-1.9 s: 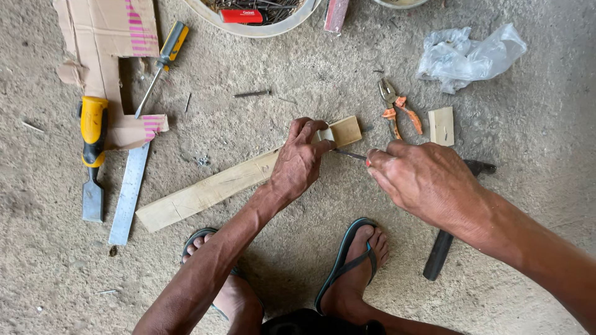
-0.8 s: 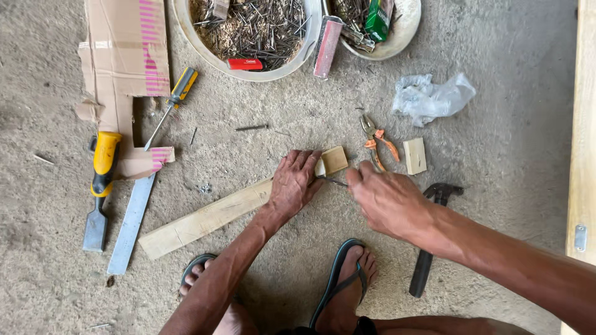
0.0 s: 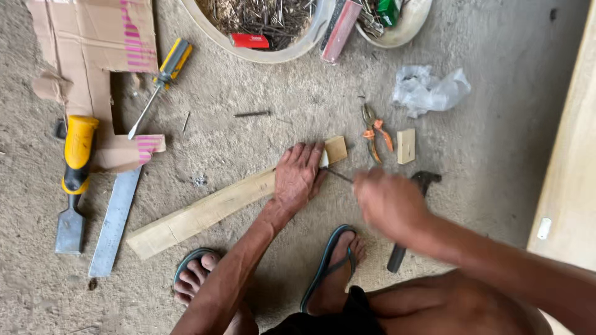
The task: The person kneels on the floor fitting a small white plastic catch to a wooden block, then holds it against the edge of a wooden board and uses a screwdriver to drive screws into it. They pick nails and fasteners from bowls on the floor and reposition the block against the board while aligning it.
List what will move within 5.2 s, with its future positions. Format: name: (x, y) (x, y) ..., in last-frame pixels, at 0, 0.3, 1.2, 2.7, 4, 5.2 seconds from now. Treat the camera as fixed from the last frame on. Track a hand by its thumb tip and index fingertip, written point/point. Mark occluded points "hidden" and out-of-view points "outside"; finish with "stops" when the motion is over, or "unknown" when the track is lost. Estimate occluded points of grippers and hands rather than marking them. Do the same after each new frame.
red-handled screwdriver: (353, 182) (355, 182) (368, 191) (364, 187) (355, 190) (343, 186)
left hand: (337, 163)/(330, 123) (334, 164)/(326, 122) (335, 167)/(330, 130) (336, 164)/(330, 125) (340, 167)/(333, 127) (318, 174)/(314, 133)
right hand: (370, 191)/(367, 181) (367, 187)/(357, 178) (373, 201)/(375, 200) (364, 199)/(371, 179) (362, 199)/(359, 182) (362, 197)/(354, 189)

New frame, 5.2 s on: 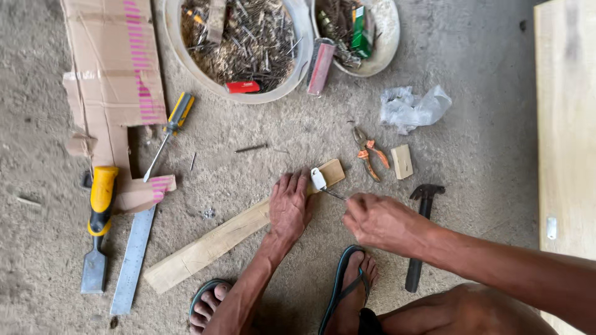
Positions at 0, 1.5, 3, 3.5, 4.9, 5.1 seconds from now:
red-handled screwdriver: (346, 199) (420, 190) (483, 236) stops
small wooden block with holes: (311, 187) (307, 201) (401, 215) (424, 235) (420, 218) (415, 223)
white plastic catch: (319, 179) (317, 192) (396, 207) (417, 231) (415, 206) (409, 211)
left hand: (319, 190)/(310, 151) (327, 205)/(322, 174) (417, 231)/(404, 195) (438, 254)/(429, 218) (418, 224)/(417, 195) (413, 228)/(422, 202)
right hand: (365, 208)/(356, 201) (427, 205)/(423, 194) (381, 231)/(398, 199) (403, 245)/(423, 213) (425, 239)/(399, 204) (422, 244)/(396, 209)

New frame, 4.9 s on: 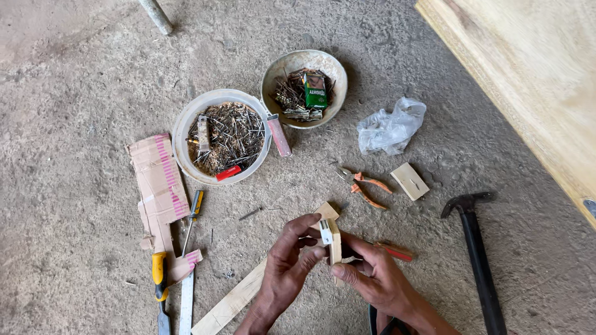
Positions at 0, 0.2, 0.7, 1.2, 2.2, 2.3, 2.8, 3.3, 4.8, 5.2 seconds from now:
red-handled screwdriver: (389, 250) (389, 250) (389, 250) (389, 250) (389, 250) (389, 250) (389, 250) (367, 237) (291, 225) (300, 225)
small wooden block with holes: (335, 244) (333, 250) (343, 276) (345, 265) (339, 266) (340, 265) (321, 258) (297, 237) (284, 231) (285, 230)
white plastic catch: (325, 233) (322, 239) (335, 285) (342, 275) (316, 267) (314, 266) (313, 237) (301, 225) (286, 224) (286, 224)
left hand: (323, 251)/(320, 221) (328, 256)/(324, 227) (335, 295)/(339, 262) (351, 290)/(347, 257) (317, 286)/(325, 243) (318, 282)/(327, 243) (309, 247)/(311, 230) (303, 234)/(301, 204) (297, 227)/(283, 210) (297, 226)/(284, 212)
right hand: (336, 266)/(329, 233) (336, 272)/(329, 239) (352, 272)/(328, 250) (345, 264)/(324, 244) (341, 290)/(331, 243) (343, 288)/(331, 244) (338, 237)/(310, 247) (376, 247)/(376, 233) (310, 236)/(312, 228) (332, 233)/(327, 230)

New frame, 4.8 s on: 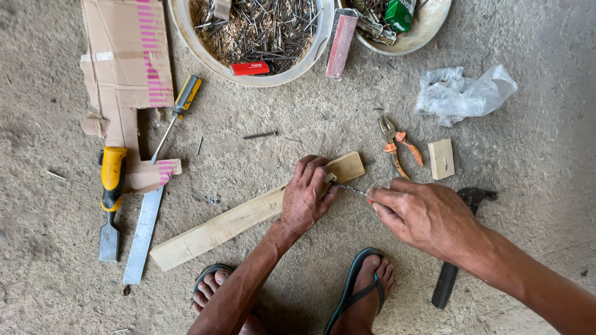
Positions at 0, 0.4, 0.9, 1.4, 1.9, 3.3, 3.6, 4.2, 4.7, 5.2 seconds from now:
red-handled screwdriver: (370, 196) (358, 190) (355, 204) (347, 210) (359, 206) (341, 197) (321, 196) (371, 203) (402, 267) (430, 292)
small wooden block with holes: (326, 185) (327, 184) hidden hidden hidden hidden hidden hidden (316, 194) (316, 194)
white plastic catch: (331, 178) (332, 178) (319, 174) (316, 174) (317, 174) (304, 172) (308, 173) (317, 177) (323, 179) (323, 179)
left hand: (342, 185)/(335, 160) (343, 185)/(335, 163) (339, 194)/(349, 180) (347, 196)/(344, 179) (335, 194)/(342, 183) (317, 186)/(313, 178) (323, 192)/(318, 170) (328, 196)/(334, 179) (331, 238)/(336, 236) (239, 197)/(243, 212)
right hand: (375, 211)/(371, 197) (384, 207)/(376, 200) (379, 215)/(389, 212) (371, 215)/(365, 212) (362, 219)/(373, 219) (348, 211)/(370, 214) (346, 214)/(345, 205) (399, 210)/(384, 197) (392, 274)/(388, 255) (420, 294)/(400, 290)

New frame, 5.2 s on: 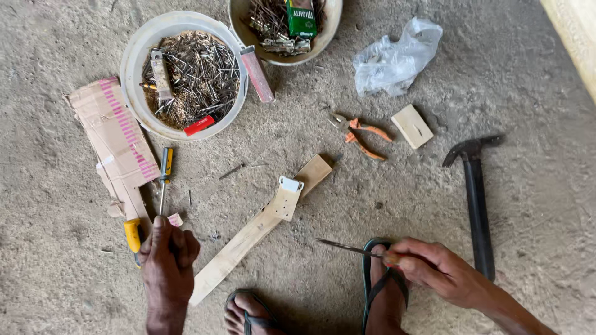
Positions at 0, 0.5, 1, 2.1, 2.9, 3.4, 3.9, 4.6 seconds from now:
red-handled screwdriver: (388, 259) (373, 253) (360, 251) (322, 188) hidden hidden (355, 193) (377, 219)
small wooden block with holes: (285, 202) (285, 202) (285, 202) (295, 187) hidden hidden (292, 196) (289, 208)
left hand: (195, 223)/(201, 235) (308, 237)/(293, 252) (287, 218)/(288, 227) (292, 188)/(278, 174) (284, 195)/(281, 182) (289, 196)/(296, 196) (289, 195)/(302, 188) (295, 188)/(297, 176)
right hand: (398, 264)/(383, 267) (387, 252)/(375, 258) (367, 238)/(361, 263) (332, 200)/(328, 184) (297, 203)/(269, 208) (305, 206)/(286, 191) (366, 199)/(368, 194) (303, 217)/(302, 199)

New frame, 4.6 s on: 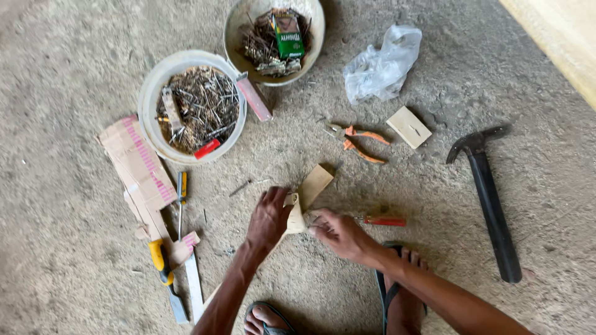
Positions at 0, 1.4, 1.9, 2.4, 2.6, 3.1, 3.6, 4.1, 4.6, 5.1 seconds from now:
red-handled screwdriver: (374, 221) (352, 216) (309, 191) (286, 182) (275, 175) (271, 185) (268, 190) (273, 189) (263, 203) (260, 194)
small wooden block with holes: (294, 218) (291, 207) (273, 195) (255, 195) (251, 196) hidden hidden hidden hidden hidden
white plastic catch: (292, 199) (294, 205) (276, 192) (257, 193) (253, 195) (241, 195) (228, 203) (238, 202) (239, 207) (253, 204)
left hand: (295, 197)/(296, 186) (293, 204)/(294, 183) (294, 189)/(269, 174) (274, 187)/(258, 180) (269, 187)/(253, 181) (262, 183)/(236, 170) (245, 187)/(229, 173) (248, 194)/(238, 182) (257, 198)/(237, 180) (276, 202)/(242, 174)
right hand: (300, 224)/(301, 207) (352, 219)/(353, 199) (329, 203)/(323, 187) (303, 190)/(304, 179) (287, 178)/(298, 175) (299, 179)/(298, 176) (302, 181)/(295, 175) (301, 189)/(297, 178) (296, 198)/(285, 189) (286, 191)/(285, 179)

